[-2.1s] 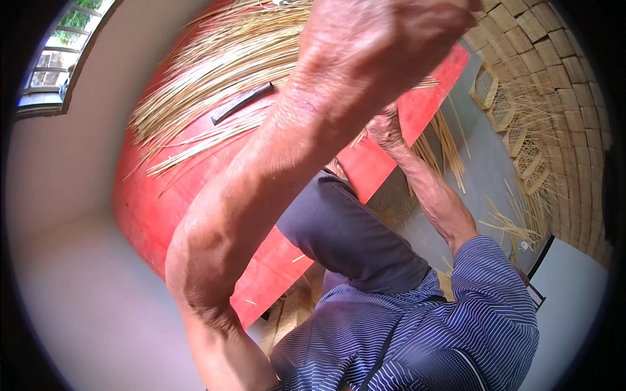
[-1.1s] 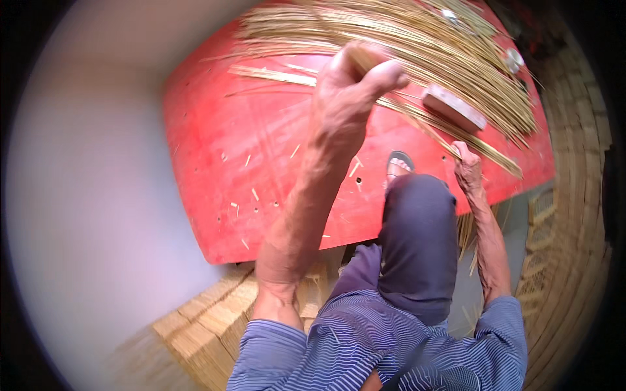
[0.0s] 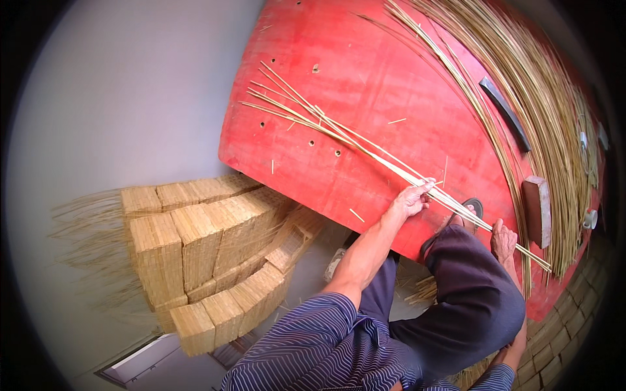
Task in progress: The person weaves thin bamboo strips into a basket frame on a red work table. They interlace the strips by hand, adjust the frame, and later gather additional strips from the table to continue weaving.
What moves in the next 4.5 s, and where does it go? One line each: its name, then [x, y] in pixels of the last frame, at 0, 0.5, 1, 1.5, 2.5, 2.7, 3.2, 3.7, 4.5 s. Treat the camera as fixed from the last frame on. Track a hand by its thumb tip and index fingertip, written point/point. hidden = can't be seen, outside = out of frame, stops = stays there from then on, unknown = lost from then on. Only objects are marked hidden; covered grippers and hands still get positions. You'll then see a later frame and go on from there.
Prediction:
small bunch of thin bamboo strips: [399, 172] [410, 171] [425, 170] [416, 189] [414, 191] [416, 192] [422, 194] [421, 194] [400, 186]
left hand: [431, 184]/[432, 182] [432, 175]/[432, 177] [415, 161]/[415, 157] [395, 174]/[397, 172] [399, 181]/[400, 178] [398, 180]/[399, 177] [394, 178]/[395, 174] [393, 177]/[394, 174] [401, 183]/[400, 180]
right hand: [498, 226]/[501, 231] [493, 220]/[495, 223] [483, 208]/[486, 204] [482, 235]/[489, 229] [484, 243]/[490, 241] [497, 252]/[502, 249] [515, 251]/[517, 240] [514, 249]/[519, 240] [492, 237]/[496, 234]

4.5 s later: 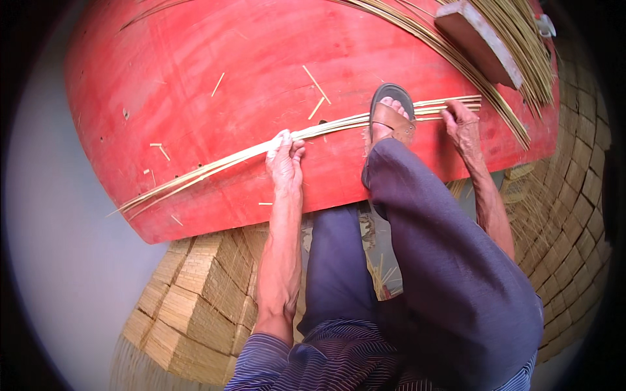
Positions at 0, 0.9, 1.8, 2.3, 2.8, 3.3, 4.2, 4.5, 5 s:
small bunch of thin bamboo strips: [286, 140] [274, 142] [298, 137] [293, 138] [287, 136] stops
left hand: [285, 134]/[284, 131] [292, 133]/[293, 129] [284, 141]/[284, 134] [283, 143]/[282, 136] [296, 146]/[296, 144] [306, 150]/[302, 137] [314, 150]/[313, 137] [314, 148]/[310, 134] [312, 151]/[308, 134]
right hand: [445, 109]/[446, 104] [369, 98]/[370, 98] [325, 129]/[325, 124] [321, 134]/[323, 130] [333, 122]/[325, 118] [336, 112]/[334, 106] [338, 108]/[336, 102] [335, 116]/[336, 105] [337, 116]/[337, 105]

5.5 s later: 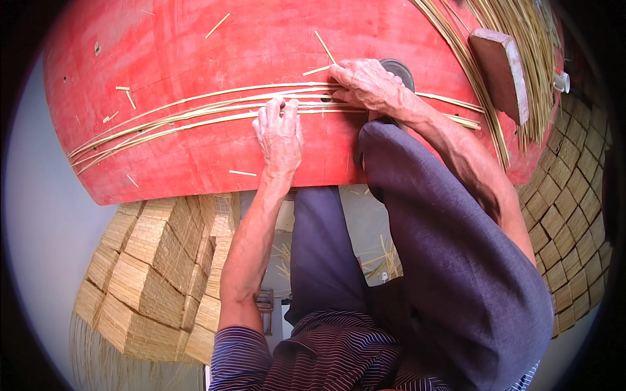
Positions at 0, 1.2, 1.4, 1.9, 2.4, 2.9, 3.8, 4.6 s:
small bunch of thin bamboo strips: [269, 100] [264, 100] [265, 99] [248, 101] [227, 102] [230, 100] [264, 96] [262, 98]
left hand: [297, 117]/[296, 100] [298, 100]/[296, 96] [299, 97]/[296, 93] [300, 99]/[297, 97] [306, 99]/[302, 92] [325, 102]/[323, 94] [326, 108]/[322, 89] [328, 116]/[321, 91]

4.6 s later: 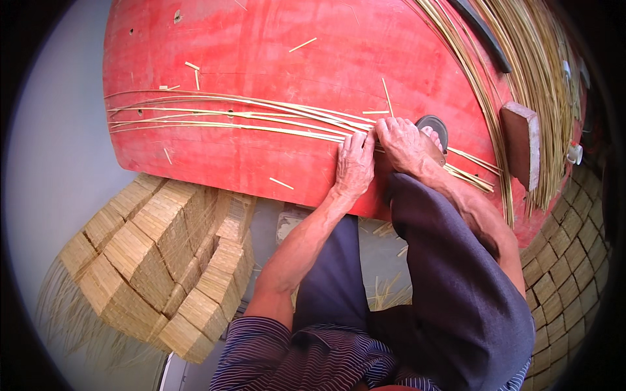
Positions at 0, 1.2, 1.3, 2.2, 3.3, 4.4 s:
small bunch of thin bamboo strips: [318, 121] [305, 115] [305, 113] [308, 112] [323, 122] [315, 123]
left hand: [371, 153]/[371, 130] [374, 159]/[376, 121] [375, 159]/[376, 121] [377, 158]/[376, 119] [298, 139]/[299, 132] [324, 131]/[324, 130]
right hand: [386, 140]/[384, 131] [388, 129]/[391, 126] [389, 129]/[394, 128] outside/[429, 0] [384, 130]/[381, 131] [380, 121]/[382, 122]

